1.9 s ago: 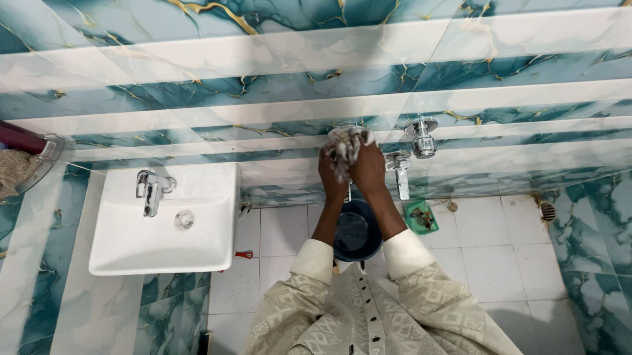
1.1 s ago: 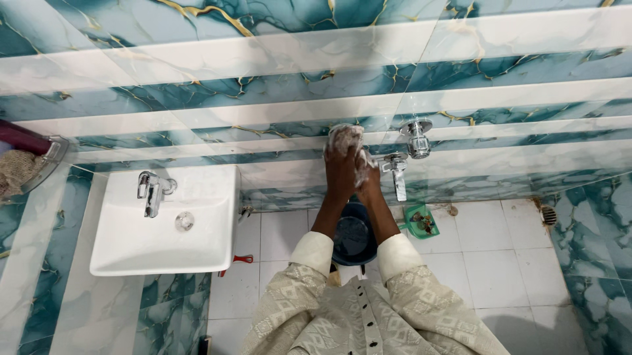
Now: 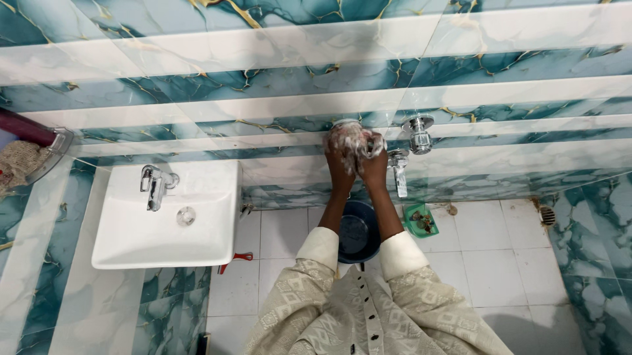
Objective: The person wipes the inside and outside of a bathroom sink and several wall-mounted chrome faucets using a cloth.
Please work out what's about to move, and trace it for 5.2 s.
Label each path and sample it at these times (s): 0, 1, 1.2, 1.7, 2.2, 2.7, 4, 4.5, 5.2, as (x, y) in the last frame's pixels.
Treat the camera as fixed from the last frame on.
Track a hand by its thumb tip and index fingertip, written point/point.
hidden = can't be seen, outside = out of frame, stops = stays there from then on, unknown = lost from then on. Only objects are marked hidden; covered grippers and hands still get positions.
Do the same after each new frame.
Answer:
soapy checked cloth: (353, 142) (350, 140) (347, 139) (356, 139) (368, 165) (354, 140) (368, 140) (349, 131) (344, 140)
left hand: (353, 148)/(345, 132) (353, 147)/(340, 132) (348, 148)/(339, 138) (357, 147)/(339, 137) (351, 152)/(341, 138) (360, 156)/(353, 147) (361, 161)/(359, 151) (355, 154)/(351, 143) (326, 164)/(319, 158)
right hand: (356, 144)/(362, 133) (353, 152)/(360, 133) (337, 154)/(339, 137) (348, 150)/(357, 132) (391, 153)/(369, 151) (363, 154)/(368, 136) (374, 146)/(387, 136) (356, 141)/(360, 123) (333, 160)/(329, 146)

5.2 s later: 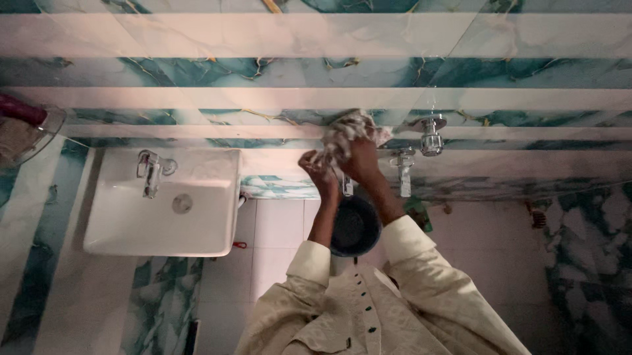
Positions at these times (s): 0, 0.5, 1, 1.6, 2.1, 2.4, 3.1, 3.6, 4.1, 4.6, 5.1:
soapy checked cloth: (351, 132) (354, 130) (350, 131) (351, 136) (351, 137) (420, 138) (424, 146) (435, 141) (423, 142) (425, 137) (426, 129)
left hand: (330, 156)/(323, 149) (350, 137)/(336, 124) (336, 136)/(335, 132) (353, 145)/(338, 127) (356, 145)/(345, 123) (383, 150)/(374, 132) (394, 148)/(390, 128) (364, 133)/(362, 123) (364, 131)/(362, 122) (366, 133)/(359, 122) (366, 132)/(358, 124)
right hand: (338, 152)/(335, 138) (351, 138)/(352, 123) (338, 141)/(344, 122) (347, 144)/(358, 126) (352, 149)/(358, 133) (416, 149)/(427, 134) (418, 140)/(434, 122) (416, 143)/(426, 126) (416, 134)/(429, 122) (410, 143)/(426, 130) (405, 137)/(426, 117)

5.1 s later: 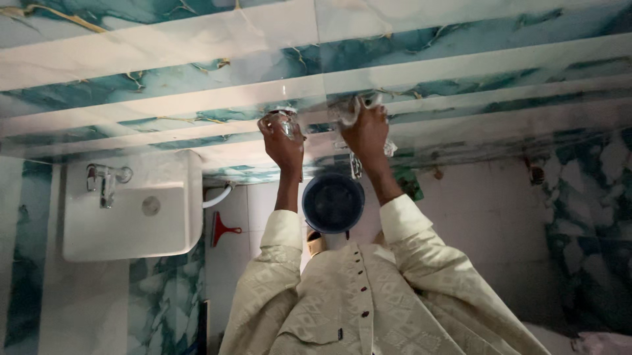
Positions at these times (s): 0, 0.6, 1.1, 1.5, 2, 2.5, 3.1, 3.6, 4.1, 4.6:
soapy checked cloth: (359, 110) (361, 125) (364, 121) (363, 121) (366, 128) (363, 154) (380, 129) (374, 143) (376, 150) (376, 134)
right hand: (340, 122)/(357, 97) (346, 135)/(361, 114) (349, 143)/(344, 122) (359, 112)/(366, 109) (355, 132)/(363, 116) (346, 147)/(355, 128) (373, 126)/(388, 117) (363, 152)/(370, 141) (361, 145)/(380, 135) (380, 131)/(387, 122)

